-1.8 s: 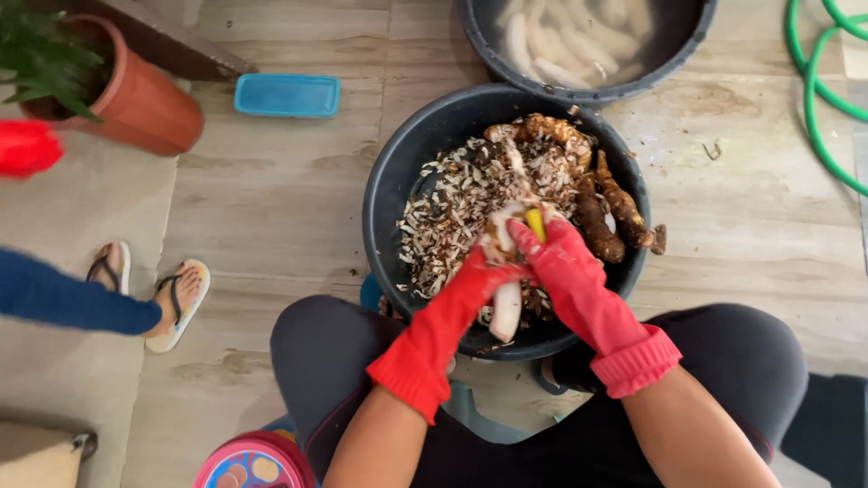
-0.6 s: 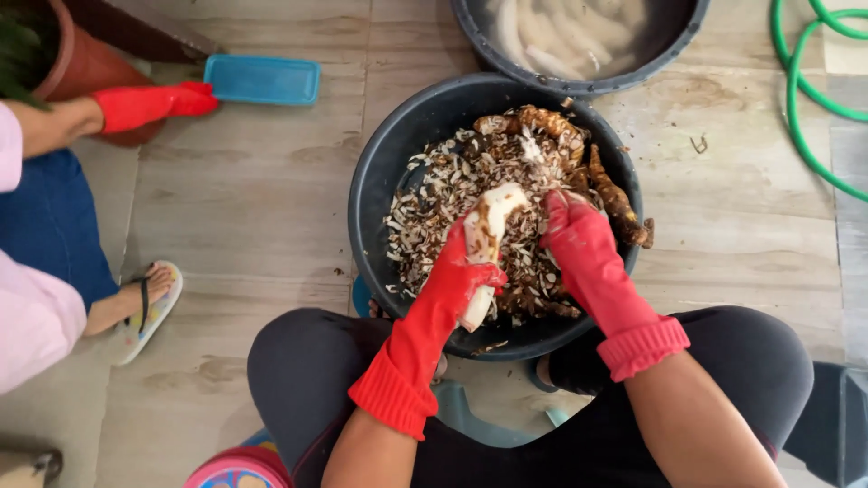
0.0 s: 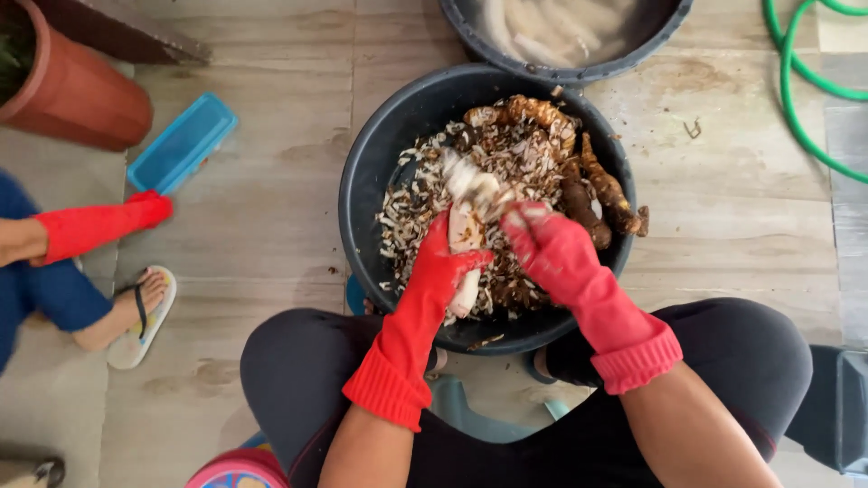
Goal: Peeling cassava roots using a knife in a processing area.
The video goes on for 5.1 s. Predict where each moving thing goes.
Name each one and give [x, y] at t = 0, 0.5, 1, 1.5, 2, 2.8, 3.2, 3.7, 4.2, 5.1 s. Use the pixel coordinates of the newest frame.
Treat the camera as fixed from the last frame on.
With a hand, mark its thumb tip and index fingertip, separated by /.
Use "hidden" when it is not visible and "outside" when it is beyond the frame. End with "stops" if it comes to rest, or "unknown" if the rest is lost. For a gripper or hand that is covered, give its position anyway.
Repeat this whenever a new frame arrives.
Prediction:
partly peeled white cassava root: [465, 248] [460, 247] [462, 248] [468, 252] [486, 230] [478, 234] [477, 230] [478, 229] [466, 221] [462, 253]
yellow-handled peeler knife: [495, 201] [499, 201] [487, 218] [493, 208] [529, 192] [506, 212] [495, 226] [516, 190] [527, 186] [499, 217]
left hand: [495, 257]/[472, 212] [482, 254]/[460, 214] [484, 255]/[467, 224] [492, 262]/[474, 229] [492, 269]/[479, 217] [470, 267]/[471, 241] [465, 261]/[466, 235] [465, 245]/[468, 233] [478, 259]/[467, 223] [499, 267]/[483, 225]
right hand: [499, 223]/[505, 211] [510, 226]/[515, 210] [496, 245]/[500, 223] [497, 233]/[502, 224] [533, 208]/[544, 207] [514, 231]/[517, 227] [511, 244]/[514, 236] [519, 220]/[520, 227] [533, 204]/[526, 207] [505, 241]/[504, 218]

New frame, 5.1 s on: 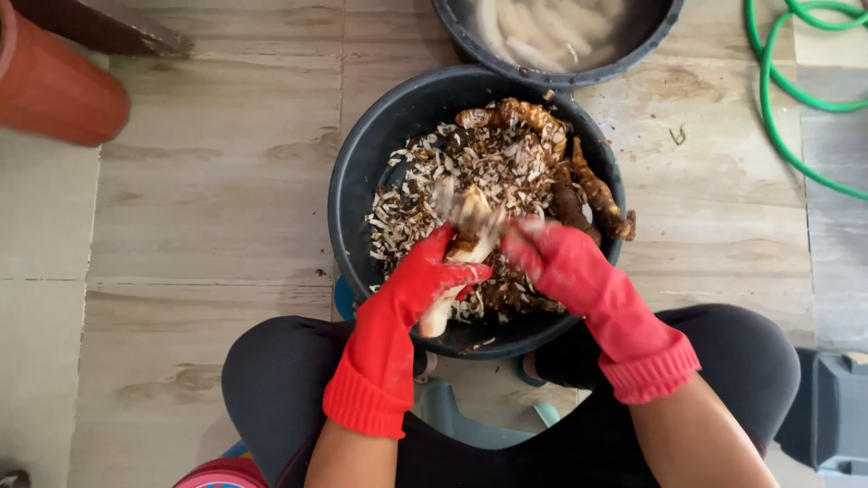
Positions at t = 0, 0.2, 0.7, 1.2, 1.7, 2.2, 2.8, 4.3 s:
partly peeled white cassava root: [458, 260] [462, 266] [488, 279] [480, 267] [459, 253] [446, 242] [447, 243] [455, 232]
yellow-handled peeler knife: [496, 224] [497, 248] [542, 192] [543, 181] [516, 217] [508, 249] [509, 242] [486, 241]
left hand: [497, 275]/[480, 232] [499, 291]/[489, 262] [492, 302]/[513, 254] [512, 297]/[501, 250] [492, 255]/[466, 212] [473, 264]/[442, 190] [474, 262]/[456, 202] [500, 243]/[471, 213]
right hand: [502, 248]/[501, 225] [505, 261]/[510, 237] [542, 211]/[550, 198] [527, 227]/[531, 216] [514, 240]/[514, 228] [520, 268]/[520, 256] [512, 268]/[511, 249] [471, 265]/[472, 238]

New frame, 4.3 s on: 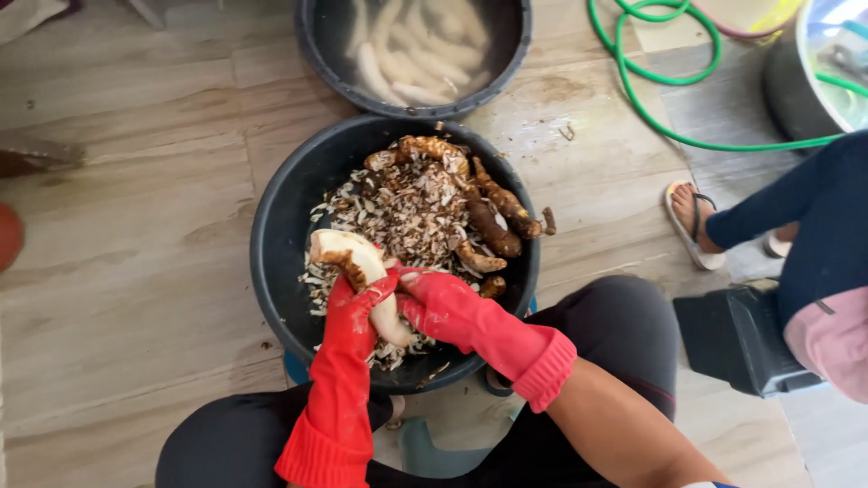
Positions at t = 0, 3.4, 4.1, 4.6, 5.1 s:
partly peeled white cassava root: [364, 274] [146, 348] [176, 309] [202, 304] [230, 298]
yellow-handled peeler knife: [400, 274] [213, 383] [228, 336] [252, 330] [278, 322]
dark basin of water and peeled cassava: [414, 30] [505, 50] [563, 76] stops
left hand: [405, 274]/[377, 252] [88, 351]/[89, 337] [227, 319]/[213, 302] unknown
right hand: [391, 301]/[387, 274] [539, 137]/[532, 137] [594, 192]/[585, 185] [583, 194]/[589, 171] [529, 254]/[533, 250]

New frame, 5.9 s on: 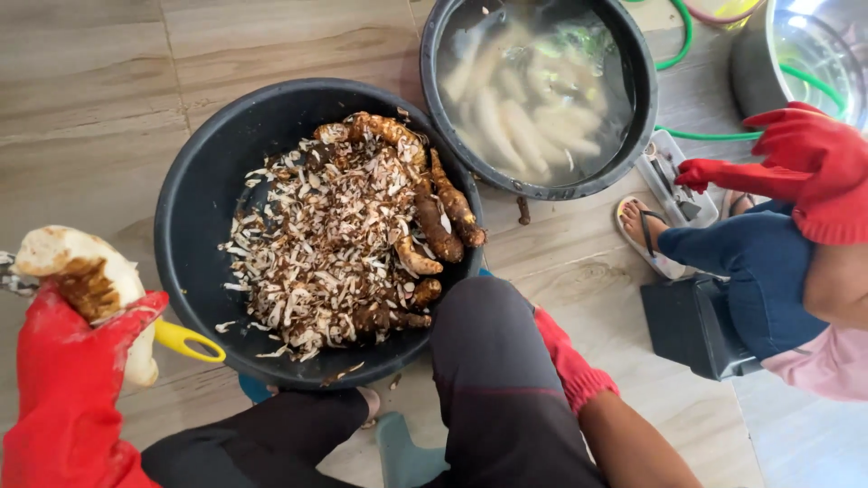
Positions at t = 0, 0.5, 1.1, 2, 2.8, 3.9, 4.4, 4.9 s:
partly peeled white cassava root: [98, 290] [105, 305] [274, 271] [260, 294] [237, 282] [251, 294] [253, 294] [269, 307]
yellow-handled peeler knife: [156, 331] [169, 347] [310, 333] [346, 236] [354, 273] [358, 270] [360, 254] [371, 220]
left hand: [163, 299]/[104, 277] [170, 309]/[115, 285] [262, 284]/[255, 255] [275, 327]/[308, 341] [286, 310]/[251, 266] [291, 333]/[269, 284] [295, 330]/[279, 290] [299, 330]/[300, 296]
right hand: [518, 334]/[511, 338] [589, 297]/[574, 285] [290, 305]/[275, 282] [337, 255]/[338, 223] [354, 296]/[349, 257] [357, 289]/[359, 264] [365, 275]/[370, 247] [362, 244]/[379, 224]

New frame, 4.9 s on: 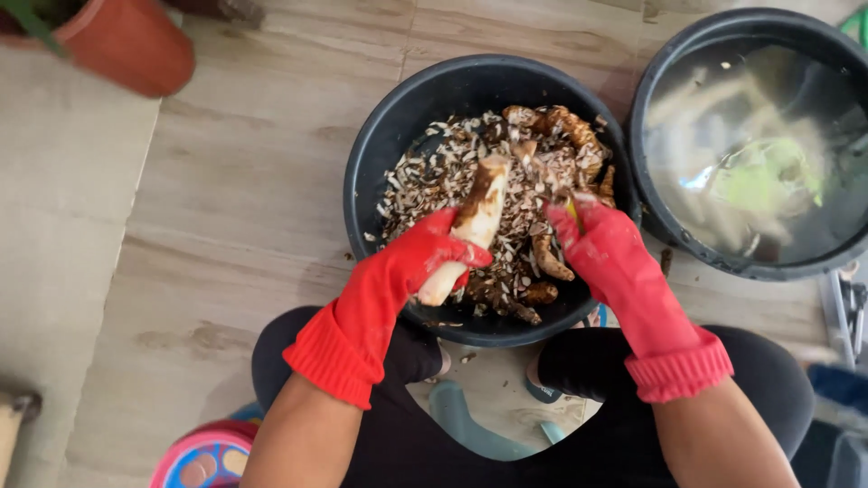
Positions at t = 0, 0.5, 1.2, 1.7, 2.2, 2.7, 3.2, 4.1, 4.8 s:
partly peeled white cassava root: [471, 228] [464, 210] [469, 211] [466, 210] [470, 216] [477, 234] [472, 225] [458, 189] [475, 217]
yellow-handled peeler knife: [563, 199] [530, 250] [532, 240] [525, 253] [529, 238] [534, 212] [536, 226] [518, 250] [571, 188]
left hand: [491, 257]/[491, 232] [481, 253]/[466, 208] [478, 254]/[466, 212] [478, 255]/[452, 202] [484, 253]/[466, 225] [493, 259]/[482, 258] [487, 246]/[485, 236] [474, 232]/[473, 197] [486, 238]/[486, 224]
right hand: [548, 216]/[563, 207] [526, 268]/[531, 253] [520, 253]/[532, 241] [521, 264]/[526, 261] [532, 253]/[544, 237] [539, 224]/[553, 214] [529, 243]/[545, 230] [509, 263]/[515, 264] [555, 201]/[562, 204]

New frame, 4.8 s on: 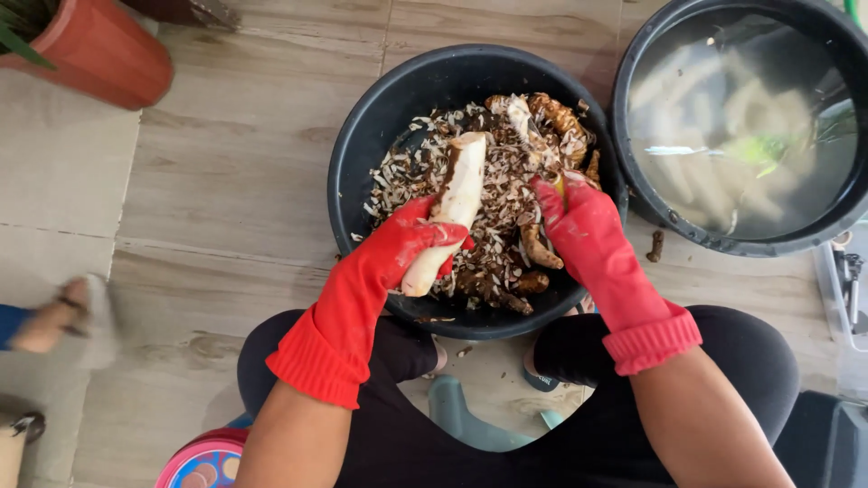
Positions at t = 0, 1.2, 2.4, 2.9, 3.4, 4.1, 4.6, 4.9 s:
partly peeled white cassava root: [453, 213] [451, 173] [472, 199] [465, 194] [501, 211] [438, 248] [446, 245] [460, 185]
yellow-handled peeler knife: [552, 176] [508, 236] [515, 210] [510, 222] [538, 214] [557, 219] [552, 222] [567, 187]
left hand: [465, 234]/[466, 219] [449, 234]/[439, 218] [474, 243]/[457, 221] [466, 240]/[449, 222] [463, 226]/[461, 219] [439, 259]/[444, 242] [456, 257]/[450, 239] [481, 182]/[455, 173]
right hand: [536, 190]/[544, 193] [503, 237]/[518, 231] [510, 228]/[530, 219] [503, 234]/[518, 242] [531, 233]/[546, 238] [552, 233]/[563, 233] [555, 219]/[566, 235] [552, 204]/[563, 189]

